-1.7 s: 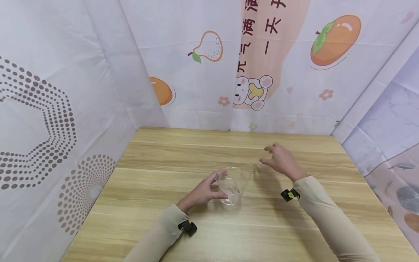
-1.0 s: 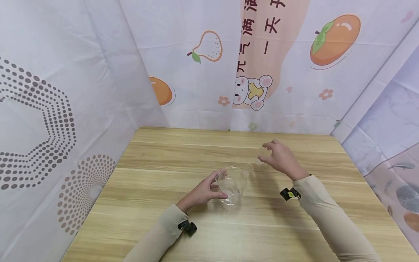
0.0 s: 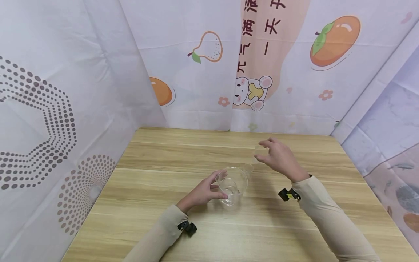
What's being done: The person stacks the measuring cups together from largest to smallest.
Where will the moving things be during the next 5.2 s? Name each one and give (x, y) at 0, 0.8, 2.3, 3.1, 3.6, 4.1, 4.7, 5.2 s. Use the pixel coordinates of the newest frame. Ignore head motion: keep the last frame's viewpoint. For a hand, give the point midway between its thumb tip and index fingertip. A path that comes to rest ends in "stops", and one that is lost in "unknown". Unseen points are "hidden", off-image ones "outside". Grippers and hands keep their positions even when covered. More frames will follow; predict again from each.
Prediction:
medium clear plastic measuring cup: (261, 156) (258, 156) (246, 159) (239, 167) (235, 173) (232, 179) (230, 184) (230, 186)
right hand: (257, 151) (254, 151) (241, 155) (233, 164) (230, 170) (226, 176) (225, 182) (224, 184)

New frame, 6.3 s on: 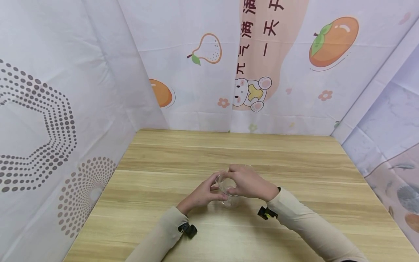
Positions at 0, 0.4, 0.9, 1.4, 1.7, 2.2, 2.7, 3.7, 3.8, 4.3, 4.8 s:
right hand: (223, 189) (222, 189) (222, 190) (223, 190) (222, 190) (223, 189) (223, 188) (224, 180) (225, 179) (227, 175) (230, 171)

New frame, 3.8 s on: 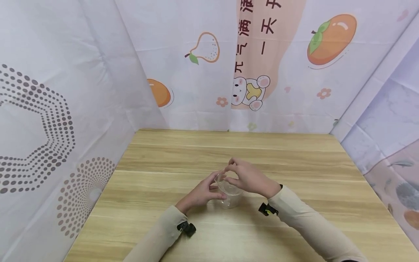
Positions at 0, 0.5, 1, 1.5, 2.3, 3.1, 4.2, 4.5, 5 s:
right hand: (224, 178) (226, 174) (229, 170) (230, 169) (231, 166) (238, 164) (243, 167) stops

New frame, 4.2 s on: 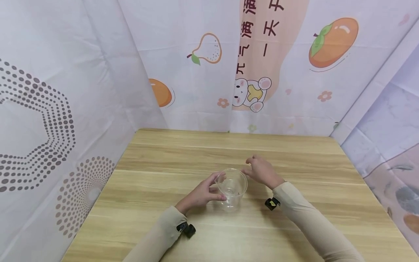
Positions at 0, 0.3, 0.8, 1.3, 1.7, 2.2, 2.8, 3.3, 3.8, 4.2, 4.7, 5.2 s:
small clear plastic measuring cup: hidden hidden hidden (249, 173) (250, 173) (251, 172) (251, 169) (251, 167) (251, 166) (251, 165) (254, 162) (254, 159)
right hand: (244, 169) (245, 169) (246, 170) (246, 171) (248, 171) (247, 169) (249, 168) (249, 166) (249, 165) (248, 164) (250, 161) (249, 157)

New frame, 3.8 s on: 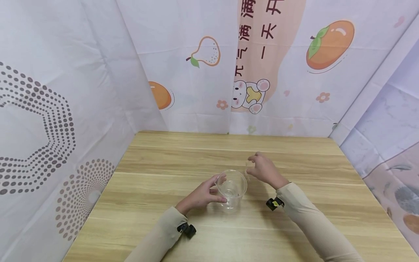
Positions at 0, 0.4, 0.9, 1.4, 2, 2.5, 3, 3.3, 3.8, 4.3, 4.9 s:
small clear plastic measuring cup: (251, 167) (251, 166) (253, 163) (253, 160) (252, 158) (250, 158) (248, 157) (247, 158) (245, 159) (242, 159) (238, 163)
right hand: (248, 166) (248, 165) (249, 162) (248, 158) (247, 157) (246, 156) (244, 156) (242, 157) (241, 158) (238, 159) (234, 162)

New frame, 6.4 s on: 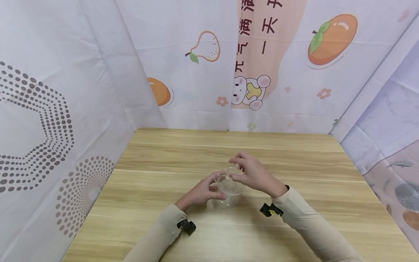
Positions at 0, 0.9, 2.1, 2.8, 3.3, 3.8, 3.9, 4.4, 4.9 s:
small clear plastic measuring cup: (234, 171) (230, 178) (228, 184) (226, 186) stops
right hand: (228, 171) (225, 178) (222, 186) stops

